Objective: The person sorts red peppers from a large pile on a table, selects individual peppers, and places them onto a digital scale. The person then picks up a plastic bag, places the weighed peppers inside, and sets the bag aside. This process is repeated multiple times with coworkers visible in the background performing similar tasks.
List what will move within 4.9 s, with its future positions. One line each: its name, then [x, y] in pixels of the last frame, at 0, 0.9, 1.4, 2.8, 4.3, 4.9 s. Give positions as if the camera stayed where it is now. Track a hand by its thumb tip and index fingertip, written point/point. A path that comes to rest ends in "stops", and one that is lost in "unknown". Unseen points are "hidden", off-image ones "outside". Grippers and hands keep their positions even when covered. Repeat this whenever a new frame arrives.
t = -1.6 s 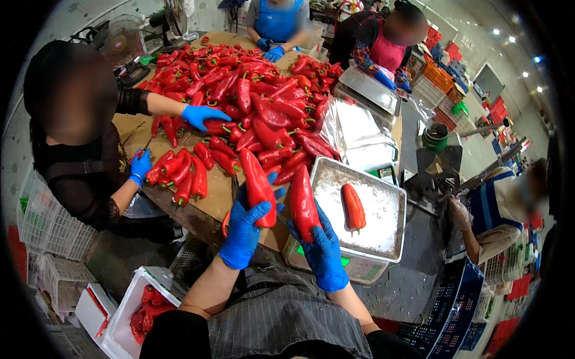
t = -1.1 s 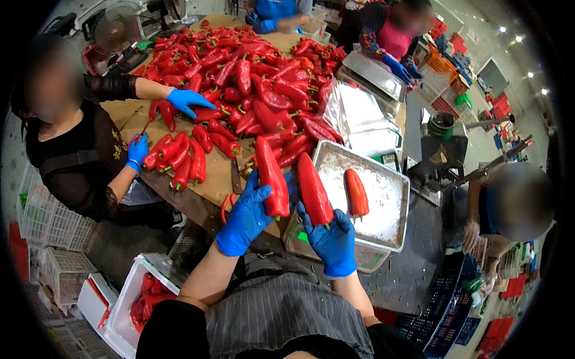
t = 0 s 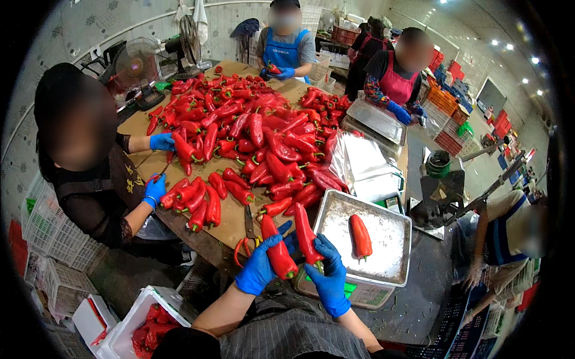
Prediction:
red pepper: [305, 233] [288, 238] [291, 240] [296, 246] [343, 231] [430, 205]
large red pepper: [278, 248] [273, 247] [276, 248] [278, 253] [265, 245] [270, 253]
left hand: [278, 236]/[292, 224] [271, 237]/[285, 221] [273, 238]/[286, 220] [277, 240]/[292, 236] [266, 233]/[280, 226] [255, 229]/[277, 231]
right hand: [305, 267]/[317, 245] [302, 276]/[313, 253] [304, 279]/[315, 256] [302, 275]/[319, 248] [347, 254]/[359, 234] [423, 228]/[441, 218]

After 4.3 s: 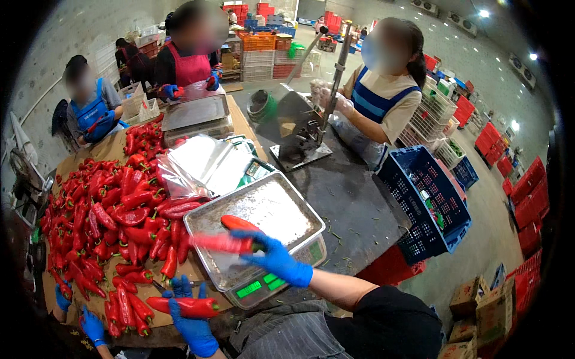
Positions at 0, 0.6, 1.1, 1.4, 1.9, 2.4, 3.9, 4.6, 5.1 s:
red pepper: [223, 243] [279, 151] [253, 210] [258, 215] [251, 226] stops
large red pepper: [184, 307] [193, 309] [196, 307] [198, 305] [189, 299] [192, 298] [237, 282] [237, 290] [232, 253]
left hand: [173, 300]/[179, 282] [166, 303]/[181, 288] [166, 302]/[184, 286] [168, 298]/[184, 284] [162, 294]/[178, 281] [168, 304]/[161, 279] [205, 287]/[210, 268] [226, 294]/[199, 273] [169, 302]/[175, 291]
right hand: [242, 259]/[236, 234] [289, 177]/[298, 154] [267, 222]/[263, 205] [269, 229]/[269, 212] [259, 245]/[258, 224] [216, 321]/[203, 292] [258, 292]/[247, 259] [264, 298]/[253, 280] [254, 268]/[248, 246]

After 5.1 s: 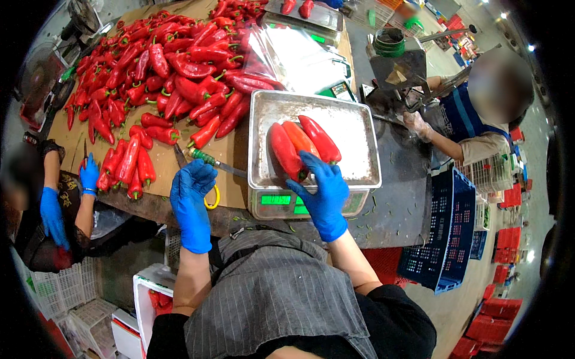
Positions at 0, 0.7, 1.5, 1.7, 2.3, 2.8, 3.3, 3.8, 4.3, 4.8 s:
orange-red pepper: [301, 141] [301, 141] [301, 141] [301, 141] [301, 141] [324, 135] [310, 139] [305, 140] stops
red pepper: [321, 139] [321, 139] [333, 139] [335, 138] [318, 135] [319, 133] [320, 131] [325, 139] stops
left hand: [183, 172]/[197, 162] [180, 169]/[194, 161] [199, 170]/[214, 164] [195, 171]/[209, 163] [202, 172]/[217, 166] [212, 174]/[227, 168] [199, 168]/[210, 162] [215, 190]/[213, 185] stops
right hand: [296, 181]/[308, 156] [340, 168]/[353, 146] [339, 169]/[351, 145] [338, 168]/[352, 143] [312, 175]/[313, 143] [332, 156]/[337, 137] [324, 161]/[331, 139] [305, 82]/[314, 67] [304, 81]/[309, 76] [314, 69]/[315, 72]

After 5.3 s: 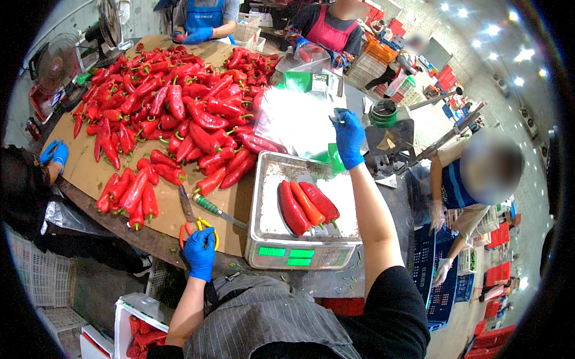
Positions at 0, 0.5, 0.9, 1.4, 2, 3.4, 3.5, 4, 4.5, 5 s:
orange-red pepper: [307, 204] [307, 204] [307, 204] [307, 204] [307, 204] [327, 203] [326, 215] [266, 248] [214, 234] [212, 224]
red pepper: [321, 201] [321, 201] [321, 201] [321, 201] [321, 201] hidden hidden [273, 231] [231, 226] [236, 215]
clear plastic bag with green label: [298, 126] [245, 229] [216, 219] [191, 238] [213, 208] [221, 212] [219, 212] [217, 218] [210, 232] [208, 208]
left hand: [210, 235]/[210, 230] [246, 216]/[236, 191] [218, 229]/[223, 228] [213, 238]/[217, 231] [248, 235]/[239, 212] [236, 229]/[240, 208] [239, 230]/[246, 210] [234, 224]/[235, 215] [265, 250]/[265, 243] [255, 243]/[262, 231]
right hand: [333, 118]/[335, 117] [247, 240]/[241, 225] [282, 199]/[294, 156] [260, 235]/[245, 228] [244, 222]/[247, 224] [332, 224]/[334, 208] [331, 235]/[327, 220] [268, 262]/[273, 233] [245, 258]/[247, 233] [248, 252]/[251, 229]

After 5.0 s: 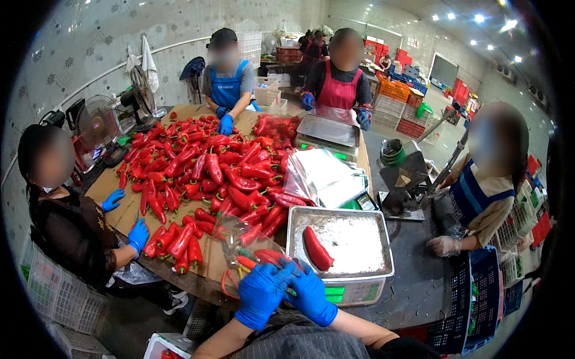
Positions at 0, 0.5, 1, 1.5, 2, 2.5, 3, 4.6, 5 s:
orange-red pepper: [251, 265] [248, 275] [237, 280] [223, 286] [216, 284] [209, 283] hidden hidden hidden
large red pepper: [317, 249] [317, 249] [317, 249] [311, 247] [318, 246] [310, 270] [319, 280] [223, 279] hidden
clear plastic bag with green label: [247, 251] [245, 261] [257, 303] [217, 278] [217, 282] [221, 282] [228, 269] [231, 275] [241, 276]
left hand: [287, 280]/[293, 269] [319, 310]/[328, 302] [235, 278]/[246, 278] [180, 257]/[184, 249] [250, 255]/[253, 247] [270, 272]/[269, 262] [257, 268]/[258, 260] [269, 285]/[269, 275] [236, 274]/[236, 266]
right hand: [282, 289]/[284, 269] [270, 288]/[263, 268] [249, 310]/[234, 303] [309, 262]/[314, 236] [322, 265]/[332, 233] [327, 284]/[319, 262] [341, 293]/[328, 277] [229, 280]/[227, 268] [241, 288]/[242, 283]

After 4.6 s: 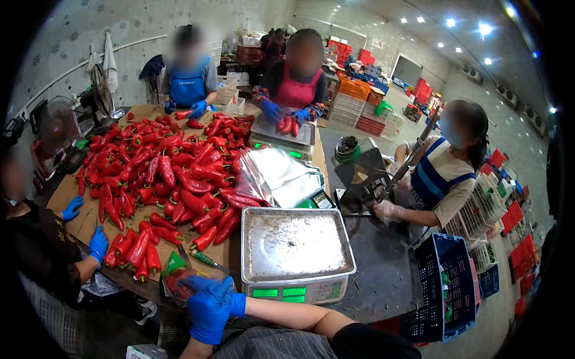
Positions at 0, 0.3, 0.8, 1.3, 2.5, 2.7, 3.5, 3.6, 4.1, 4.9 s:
clear plastic bag with green label: [184, 283] [194, 284] [195, 279] [177, 272] [236, 164] [291, 121] [325, 169] stops
left hand: [227, 290]/[226, 280] [193, 280]/[193, 273] [224, 307]/[182, 269] [147, 276]/[151, 267] [210, 286]/[203, 271] unknown
right hand: [188, 287]/[185, 274] [200, 295]/[202, 289] [218, 294]/[212, 286] [209, 305]/[206, 244] [267, 121]/[258, 122] [310, 105]/[306, 104] [260, 239]/[253, 227] [255, 261]/[248, 248] [239, 313]/[228, 305] [248, 311]/[236, 303]

